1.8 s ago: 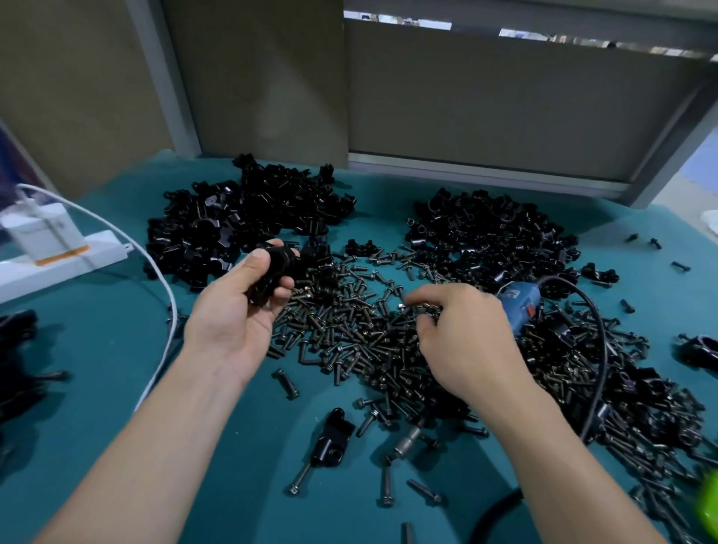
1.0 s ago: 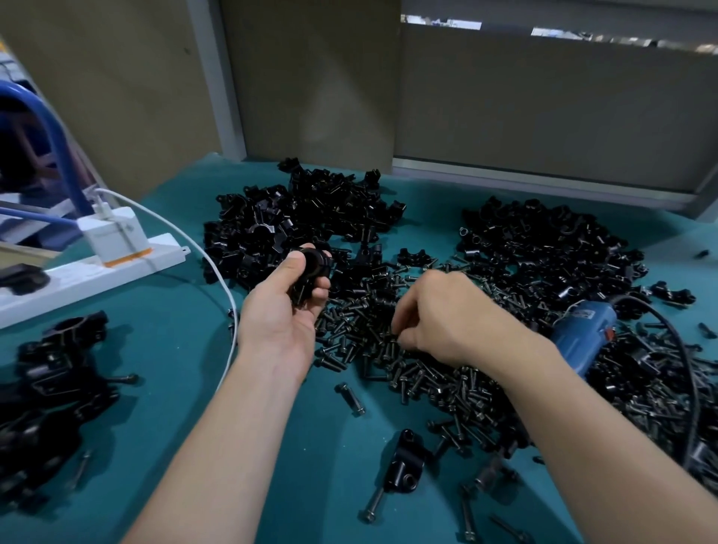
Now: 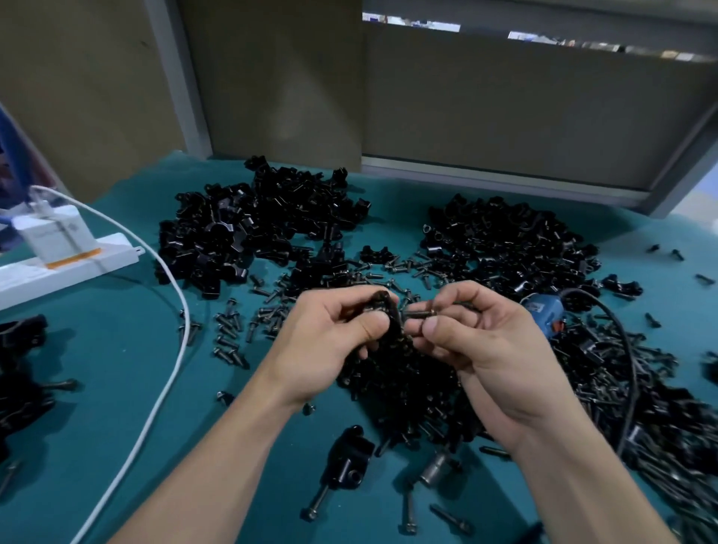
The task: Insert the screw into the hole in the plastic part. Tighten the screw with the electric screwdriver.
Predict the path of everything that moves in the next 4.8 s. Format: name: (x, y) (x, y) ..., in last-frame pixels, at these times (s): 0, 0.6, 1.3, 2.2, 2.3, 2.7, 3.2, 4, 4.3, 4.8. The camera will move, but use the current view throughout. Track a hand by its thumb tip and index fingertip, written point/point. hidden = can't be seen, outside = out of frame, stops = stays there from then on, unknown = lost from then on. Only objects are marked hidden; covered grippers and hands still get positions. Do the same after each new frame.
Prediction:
black plastic ring clamp: (383, 316) (407, 331) (400, 333) (399, 332) (399, 330) (372, 311) (377, 326) (373, 326) (370, 326) (380, 333)
blue electric screwdriver: (536, 315) (536, 315) (536, 315) (536, 315) (536, 315) (510, 357) (567, 350) (520, 320) (557, 337) (564, 334)
metal screw: (418, 314) (427, 327) hidden hidden hidden hidden hidden hidden hidden hidden
left hand: (386, 316)/(404, 298) (422, 339)/(437, 318) (419, 346)/(439, 318) (415, 343)/(439, 313) (414, 340)/(434, 310) (384, 315)/(391, 287) (394, 328)/(385, 294) (389, 331)/(396, 301) (389, 333)/(389, 301) (400, 343)/(403, 312)
right hand: (419, 330)/(436, 306) (425, 333)/(438, 323) (421, 313)/(437, 351) (426, 326)/(431, 349) (428, 313)/(439, 354) (492, 323)/(548, 340) (539, 333)/(538, 312) (523, 293)/(500, 275) (553, 271)/(508, 276) (545, 292)/(558, 299)

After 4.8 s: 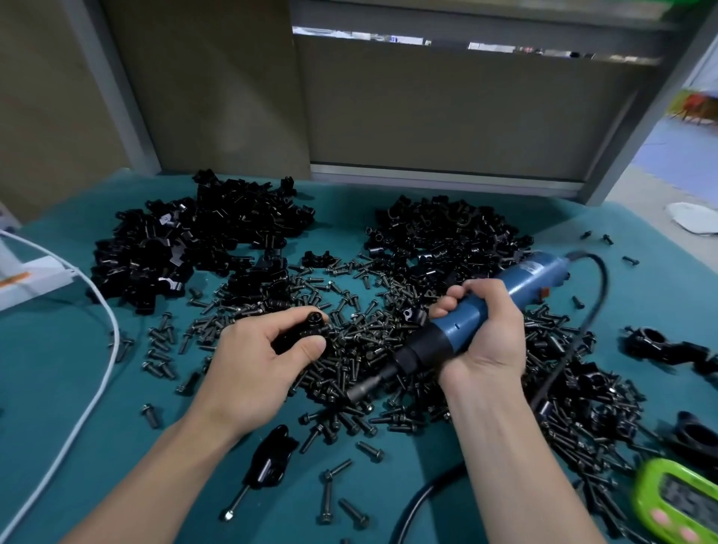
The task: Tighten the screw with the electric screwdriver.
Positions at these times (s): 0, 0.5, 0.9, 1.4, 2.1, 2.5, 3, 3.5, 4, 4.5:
black plastic ring clamp: (301, 333) (318, 349) (318, 348) (314, 350) (316, 354) (320, 356) (319, 349) (291, 344) (278, 312) (273, 313)
blue electric screwdriver: (469, 320) (478, 322) (474, 323) (471, 319) (471, 319) (471, 317) (472, 317) (479, 315) (443, 305) (428, 316)
left hand: (320, 342)/(324, 312) (334, 355)/(347, 332) (331, 354)/(340, 323) (330, 354)/(340, 326) (329, 361)/(347, 335) (328, 366)/(345, 334) (332, 359)/(351, 337) (299, 332)/(318, 339) (287, 312)/(301, 296) (288, 326)/(299, 311)
right hand: (454, 282)/(465, 288) (479, 286)/(487, 289) (476, 286)/(486, 290) (471, 285)/(482, 285) (467, 285)/(481, 288) (462, 285)/(475, 287) (471, 282)/(480, 284) (480, 280)/(482, 276) (444, 278)/(452, 302) (386, 381)/(379, 388)

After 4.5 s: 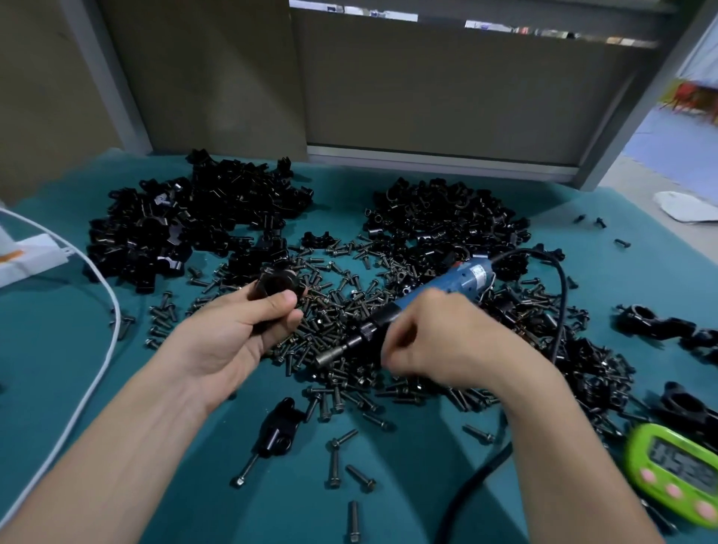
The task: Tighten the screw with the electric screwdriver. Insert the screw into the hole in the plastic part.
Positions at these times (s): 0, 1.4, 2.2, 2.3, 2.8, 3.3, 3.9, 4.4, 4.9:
black plastic ring clamp: (277, 289) (295, 296) (311, 299) (311, 300) (322, 306) (327, 312) stops
metal screw: hidden (389, 285) (356, 305) (356, 304) (352, 305) hidden hidden (355, 302) (333, 297)
left hand: (294, 302)/(302, 288) (322, 307)/(317, 278) (338, 316)/(335, 284) (340, 318)/(337, 285) (353, 331)/(351, 295) (357, 337)/(360, 299) (351, 336)/(355, 299) (351, 338)/(353, 297) (353, 339)/(351, 293)
right hand: (389, 356)/(382, 362) (384, 302)/(382, 282) (357, 322)/(358, 301) (354, 322)/(357, 303) (353, 315)/(356, 306) (360, 284)/(371, 330) (360, 304)/(366, 332) (352, 312)/(367, 337) (358, 294)/(373, 342)

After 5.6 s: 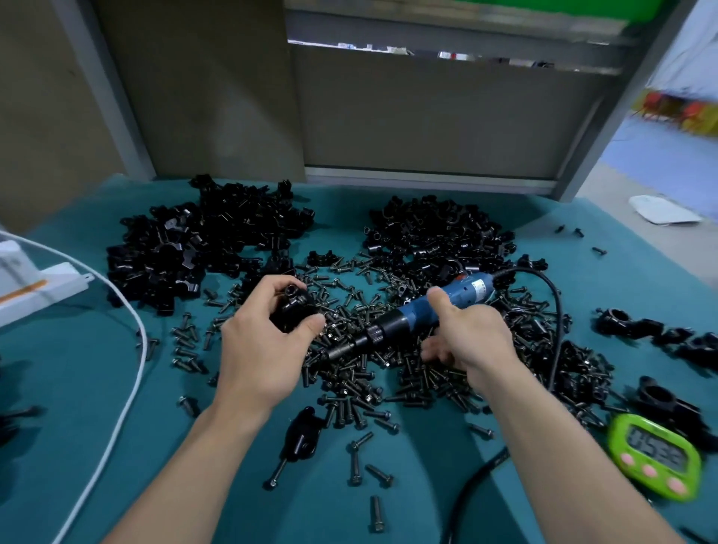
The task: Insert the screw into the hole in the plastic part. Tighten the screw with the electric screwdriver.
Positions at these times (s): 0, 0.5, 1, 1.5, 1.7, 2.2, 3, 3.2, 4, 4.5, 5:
black plastic ring clamp: (293, 310) (288, 307) (306, 324) (327, 332) (327, 334) (325, 335) (324, 336) (324, 337) (325, 350) (278, 321) (265, 311)
blue electric screwdriver: (417, 314) (425, 305) (469, 268) (481, 277) (482, 283) (478, 285) (471, 289) (467, 293) (474, 287) (435, 293) (411, 300)
metal screw: (317, 307) (326, 320) (334, 332) (355, 327) hidden hidden hidden hidden hidden hidden hidden
left hand: (323, 317)/(308, 289) (315, 315)/(297, 291) (335, 332)/(322, 301) (352, 340)/(343, 308) (352, 346)/(348, 319) (349, 346)/(347, 326) (351, 347)/(349, 324) (353, 347)/(349, 328) (350, 335)/(345, 344) (295, 311)/(297, 297) (281, 310)/(273, 294)
right hand: (434, 288)/(433, 325) (414, 293)/(428, 296) (468, 258)/(469, 232) (447, 269)/(472, 244) (448, 275)/(474, 253) (444, 283)/(469, 257) (440, 290)/(464, 262) (439, 292)/(464, 265) (453, 293)/(470, 251) (424, 296)/(426, 288) (405, 307)/(398, 334)

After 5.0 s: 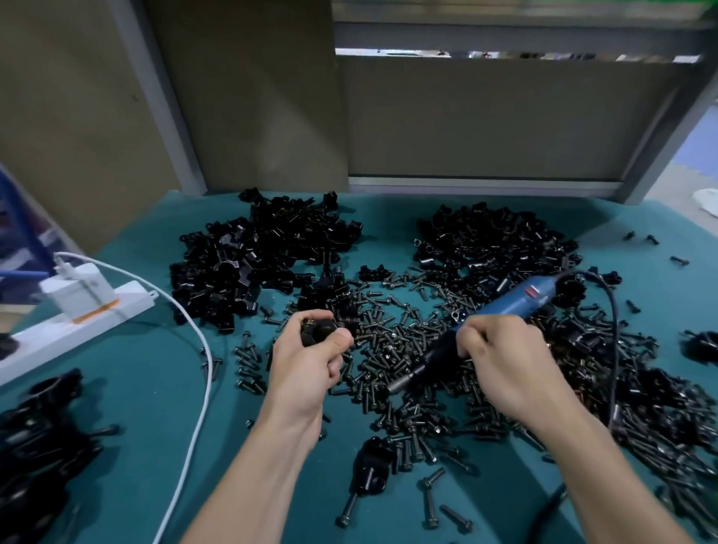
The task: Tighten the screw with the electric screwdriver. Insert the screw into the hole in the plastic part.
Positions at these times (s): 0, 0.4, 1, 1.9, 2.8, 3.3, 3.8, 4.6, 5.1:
black plastic ring clamp: (321, 333) (332, 336) (232, 320) (116, 386) stops
blue electric screwdriver: (479, 325) (500, 339) stops
black plastic clamp half: hidden hidden hidden (259, 278) (390, 317) (408, 315) (420, 332) (344, 317) (344, 317)
left hand: (341, 335)/(333, 319) (362, 328)/(359, 320) (236, 300)/(232, 289) (280, 331)/(289, 322) (386, 331)/(385, 313) (397, 332)/(397, 310) (414, 328)/(416, 305) (324, 302)/(346, 312) (349, 311)/(359, 307)
right hand: (470, 332)/(465, 361) (422, 344)/(411, 344) (240, 343)/(228, 322) (263, 298)/(247, 271) (399, 345)/(394, 319) (412, 329)/(417, 312) (408, 343)/(410, 306) (465, 399)/(459, 397) (470, 416)/(474, 419)

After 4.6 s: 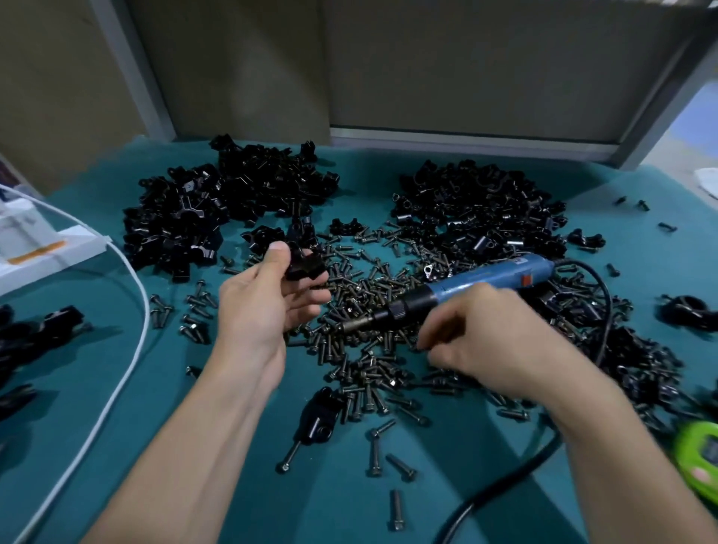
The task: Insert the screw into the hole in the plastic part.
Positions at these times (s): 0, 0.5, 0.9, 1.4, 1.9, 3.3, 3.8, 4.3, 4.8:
black plastic clamp half: (302, 264) (298, 262) (304, 265) (313, 269) (350, 277) (347, 282) (351, 287) (312, 269) (308, 265)
metal screw: hidden hidden hidden hidden hidden (454, 316) (457, 296) hidden hidden
left hand: (279, 246)/(305, 259) (305, 256)/(313, 250) (299, 252)/(312, 251) (315, 258)/(330, 256) (361, 276)/(373, 266) (362, 278)/(372, 270) (371, 290)/(379, 279) (330, 269)/(332, 259) (324, 262)/(325, 246)
right hand: (426, 353)/(417, 350) (431, 371)/(433, 373) (462, 351)/(442, 359) (448, 373)/(442, 367) (484, 349)/(485, 349) (462, 311)/(454, 315) (457, 293)/(450, 292) (464, 236)/(448, 231) (465, 238)/(456, 239)

